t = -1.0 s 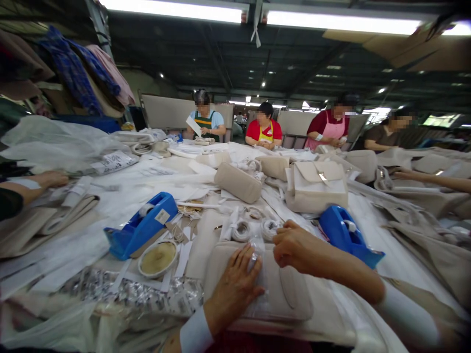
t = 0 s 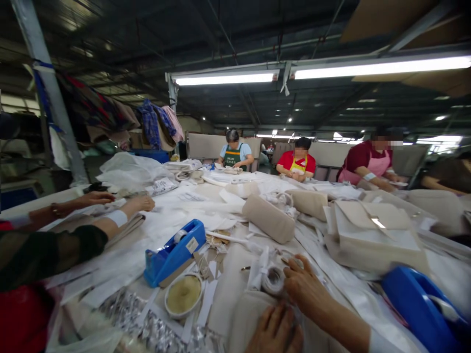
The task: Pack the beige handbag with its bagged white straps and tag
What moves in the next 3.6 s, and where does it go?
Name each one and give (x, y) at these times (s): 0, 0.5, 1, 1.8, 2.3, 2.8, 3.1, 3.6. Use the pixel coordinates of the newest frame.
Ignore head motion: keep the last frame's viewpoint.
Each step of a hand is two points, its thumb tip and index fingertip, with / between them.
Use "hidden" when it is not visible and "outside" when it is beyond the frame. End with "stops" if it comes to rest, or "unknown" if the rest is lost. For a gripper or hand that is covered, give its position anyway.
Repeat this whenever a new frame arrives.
beige handbag with coiled wrapped straps: (276, 329) (276, 329) (276, 329) outside outside (310, 347) (317, 341) (339, 352)
left hand: (298, 337)/(300, 327) (298, 330)/(296, 327) outside/(305, 331) (252, 325)/(250, 298) outside/(239, 325) (279, 317)/(287, 313) (273, 309)/(279, 301) (262, 301)/(249, 272)
right hand: (287, 288)/(286, 292) (289, 276)/(286, 266) (326, 322)/(337, 295) (330, 336)/(346, 311) outside/(356, 344) (291, 335)/(286, 322) (284, 344)/(283, 319) outside

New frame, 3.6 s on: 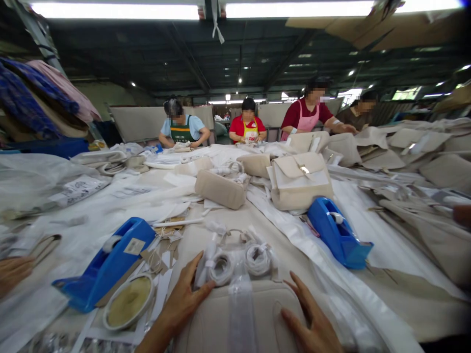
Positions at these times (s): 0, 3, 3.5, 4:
white foam sheet: hidden (135, 212) (143, 193) (264, 214)
left hand: (209, 275)/(200, 252) outside outside unknown
right hand: (287, 305)/(292, 274) (149, 218)/(146, 211) (148, 195)/(146, 192) (265, 209)/(268, 192)

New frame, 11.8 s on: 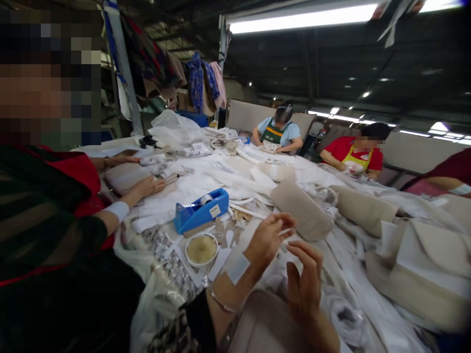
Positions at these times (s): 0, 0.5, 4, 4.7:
beige handbag with coiled wrapped straps: (269, 324) (261, 314) hidden (275, 325)
left hand: (284, 224)/(294, 222) (234, 332)/(244, 306) (247, 231)/(247, 239) (254, 268)/(252, 246)
right hand: (292, 267)/(290, 252) (251, 278)/(255, 290) unknown

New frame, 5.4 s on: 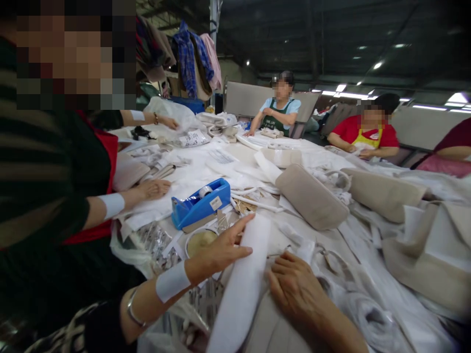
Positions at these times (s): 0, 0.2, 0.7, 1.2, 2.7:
beige handbag with coiled wrapped straps: (294, 329) (297, 321) (291, 319) (288, 338) (284, 344)
white foam strip: (241, 284) (228, 313) (254, 314) (244, 312) (262, 275)
left hand: (256, 256)/(256, 220) (250, 296)/(263, 266) (277, 293)/(287, 264) (222, 314)/(259, 314) (259, 311)/(259, 323)
right hand: (269, 272)/(274, 293) (283, 272)/(290, 296) (279, 272)/(285, 295) (268, 269)/(278, 291) (258, 298)/(269, 304)

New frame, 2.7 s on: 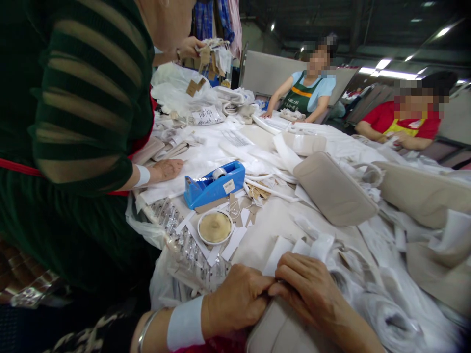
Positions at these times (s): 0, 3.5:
beige handbag with coiled wrapped straps: (294, 331) (345, 109)
left hand: (269, 295)/(267, 306) (331, 87)/(320, 94)
right hand: (272, 287)/(282, 293) (371, 101)/(364, 109)

